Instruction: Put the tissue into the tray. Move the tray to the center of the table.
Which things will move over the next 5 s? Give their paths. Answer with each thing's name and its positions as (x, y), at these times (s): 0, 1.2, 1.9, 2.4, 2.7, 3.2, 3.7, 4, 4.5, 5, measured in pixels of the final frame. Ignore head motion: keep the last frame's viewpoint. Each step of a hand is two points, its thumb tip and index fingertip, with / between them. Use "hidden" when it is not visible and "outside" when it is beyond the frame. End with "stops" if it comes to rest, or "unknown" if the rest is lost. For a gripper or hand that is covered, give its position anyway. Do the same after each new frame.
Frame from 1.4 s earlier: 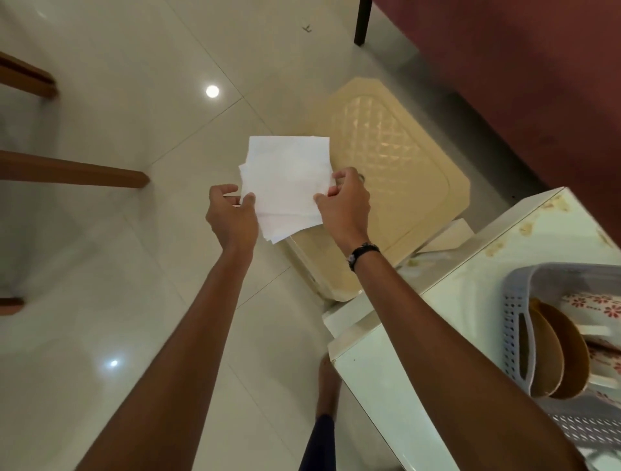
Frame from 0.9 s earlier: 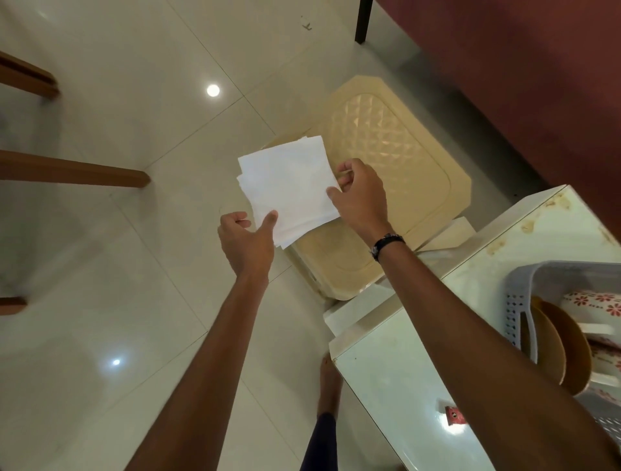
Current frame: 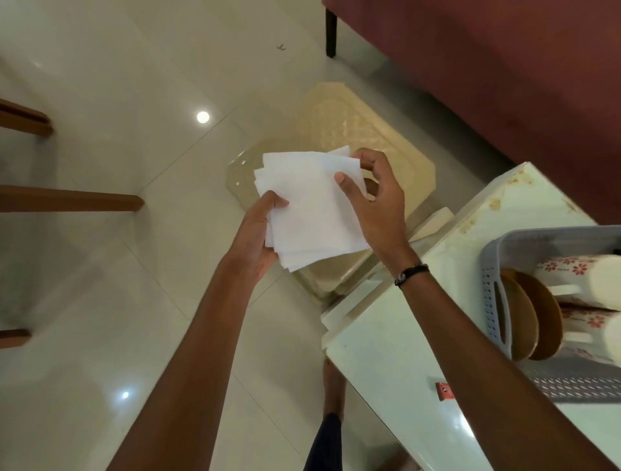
stack of white tissues: (312, 207) (485, 306) (473, 277) (480, 283) (484, 278) (457, 259) (454, 270) (464, 338) stops
grey perforated plastic tray: (558, 313) (558, 313) (558, 313) (558, 313) (558, 313) (558, 313) (558, 313) (558, 313) outside outside
left hand: (290, 204)/(301, 189) (607, 347)/outside (608, 357)/(599, 335) (588, 374)/(569, 345) (609, 375)/(581, 355) (559, 323)/(542, 310) (564, 316)/(552, 317) (534, 306)/(527, 296) (506, 287)/(524, 302) (525, 280)/(540, 308)
right hand: (339, 175)/(351, 156) outside outside outside (608, 373)/(618, 361) (578, 318)/(575, 307) (598, 337)/(593, 332) outside outside outside

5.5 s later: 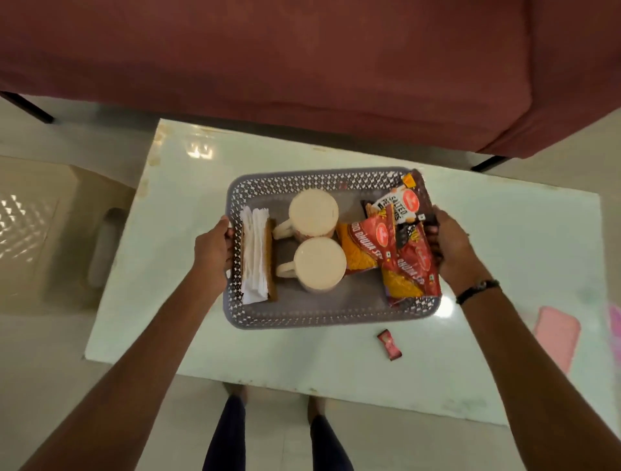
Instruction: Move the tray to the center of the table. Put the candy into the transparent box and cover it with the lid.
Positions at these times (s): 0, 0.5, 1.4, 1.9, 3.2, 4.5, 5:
grey perforated plastic tray: (330, 248) (381, 282) (370, 275) stops
pink box lid: (557, 337) (557, 337) (557, 337) (557, 337) (557, 328) (559, 326) (574, 326)
small transparent box: hidden (528, 330) (528, 330) (528, 330) (528, 330) (495, 313) (485, 297)
left hand: (226, 216)/(231, 234) (292, 237)/(295, 254) (287, 232)/(290, 252) (284, 233)/(289, 248) (531, 350)/(528, 340) (512, 299)/(492, 299) (499, 300)/(478, 286)
right hand: (436, 207)/(429, 224) (471, 265)/(455, 272) (463, 262)/(441, 274) (470, 271)/(451, 282) (529, 332)/(580, 322) (553, 332)/(555, 310) (579, 331)/(570, 322)

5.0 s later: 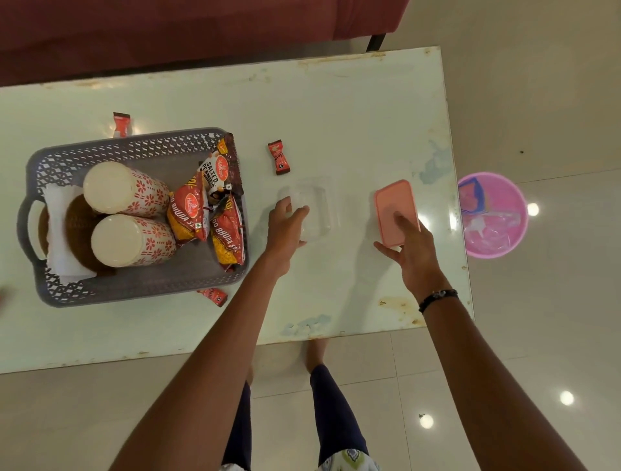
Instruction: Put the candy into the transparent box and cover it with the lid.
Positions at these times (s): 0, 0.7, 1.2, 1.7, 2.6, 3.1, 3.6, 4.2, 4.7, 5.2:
pink box lid: (397, 213) (382, 214) stops
red wrapped candy: (121, 124) (121, 124) (121, 124) (121, 124) (121, 124) (121, 124) (121, 124) (109, 129) outside outside
red wrapped candy: (213, 295) (213, 295) (213, 294) (222, 273) (299, 206) stops
red wrapped candy: (278, 157) (278, 157) (278, 157) (279, 153) (342, 204) (321, 204) stops
left hand: (306, 206)/(295, 196) (256, 294)/(250, 286) (213, 287)/(203, 293) (220, 267)/(204, 273) (291, 203)/(282, 201) (271, 219)/(267, 210) (66, 154)/(54, 146) outside outside outside
right hand: (395, 216)/(394, 210) (348, 278)/(363, 255) (257, 298)/(259, 272) (276, 157)/(283, 142) (324, 206)/(325, 217) (325, 204)/(328, 195) (114, 112)/(114, 113) (101, 130)/(117, 126) outside outside

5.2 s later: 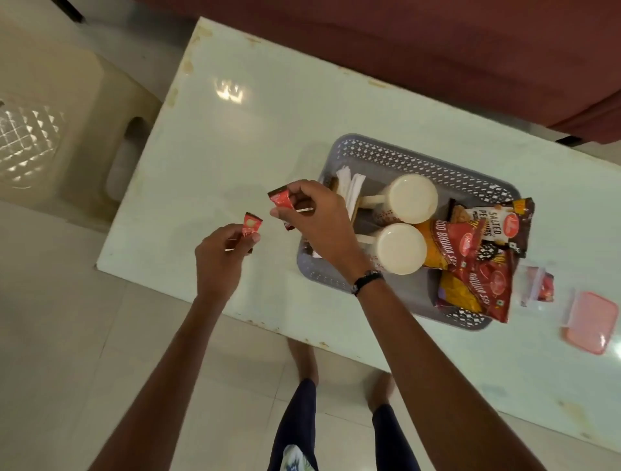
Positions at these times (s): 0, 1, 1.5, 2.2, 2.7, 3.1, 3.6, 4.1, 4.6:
pink box lid: (591, 321) (591, 321) (585, 320) (566, 290) (547, 282) (545, 282) (544, 286) (504, 265) (502, 262)
small transparent box: (537, 286) (537, 286) (537, 286) (535, 287) (542, 287) (540, 286) (546, 292) (507, 271) (503, 269)
red wrapped candy: (250, 228) (568, 309) hidden hidden hidden hidden hidden hidden hidden
red wrapped candy: (282, 201) (617, 326) hidden hidden hidden hidden hidden hidden hidden
left hand: (255, 234)/(254, 233) (565, 313)/(539, 300) (551, 299)/(538, 270) (538, 293)/(533, 263) (544, 285)/(539, 270) (546, 285)/(543, 276) (551, 288)/(546, 264) (511, 326)/(518, 292) (515, 331)/(515, 293)
right hand: (274, 209)/(281, 198) (613, 319)/(615, 315) (585, 327)/outside (578, 287)/(600, 277) (557, 277)/(584, 267) (549, 285)/(582, 269) (582, 299)/(596, 282) (537, 288)/(542, 274) (530, 286)/(536, 268)

